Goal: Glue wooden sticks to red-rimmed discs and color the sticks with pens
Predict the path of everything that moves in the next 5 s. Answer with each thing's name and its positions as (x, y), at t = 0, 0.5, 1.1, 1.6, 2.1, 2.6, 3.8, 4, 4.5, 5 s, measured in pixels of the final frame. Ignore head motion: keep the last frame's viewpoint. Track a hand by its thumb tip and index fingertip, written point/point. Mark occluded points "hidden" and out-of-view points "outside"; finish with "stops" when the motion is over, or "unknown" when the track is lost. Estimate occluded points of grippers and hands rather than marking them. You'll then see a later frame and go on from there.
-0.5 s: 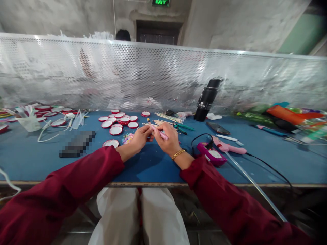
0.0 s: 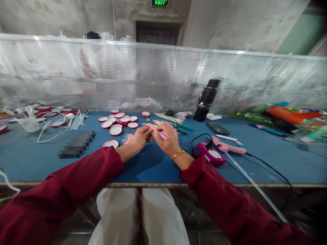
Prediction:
pink pen: (159, 133) (163, 129) (165, 129) (161, 133) (161, 133) (161, 133) (161, 133) (161, 133) (162, 132) (166, 129)
right hand: (156, 130)/(156, 132) (158, 128)/(156, 126) (159, 126)/(158, 127) (156, 130)/(158, 132) (157, 130)/(158, 132) (157, 130)/(158, 131) (157, 130)/(158, 131) (157, 130)/(158, 131) (158, 130)/(159, 131) (160, 126)/(159, 124)

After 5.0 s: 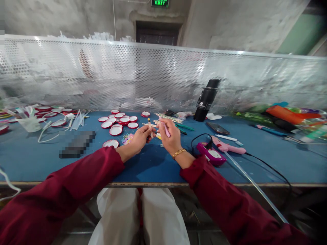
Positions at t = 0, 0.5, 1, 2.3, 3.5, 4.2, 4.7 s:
pink pen: (166, 129) (164, 126) (167, 126) (166, 125) (170, 128) (165, 127) (171, 123)
left hand: (154, 128)/(155, 131) (159, 132)/(160, 138) (160, 134)/(158, 139) (161, 132)/(157, 139) (158, 132)/(158, 140) (160, 132)/(160, 140) (160, 132)/(161, 138)
right hand: (160, 126)/(159, 124) (155, 127)/(160, 124) (156, 128)/(162, 123) (158, 127)/(162, 123) (165, 124)/(162, 122) (157, 128)/(159, 123) (168, 121)/(163, 118)

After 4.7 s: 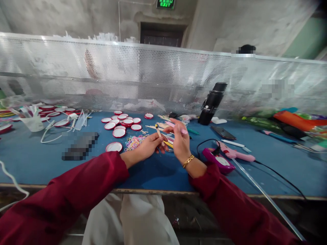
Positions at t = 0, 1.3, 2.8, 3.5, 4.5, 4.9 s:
pink pen: (178, 128) (173, 135) (174, 135) (172, 136) stops
right hand: (175, 126)/(170, 122) (168, 132)/(169, 136) stops

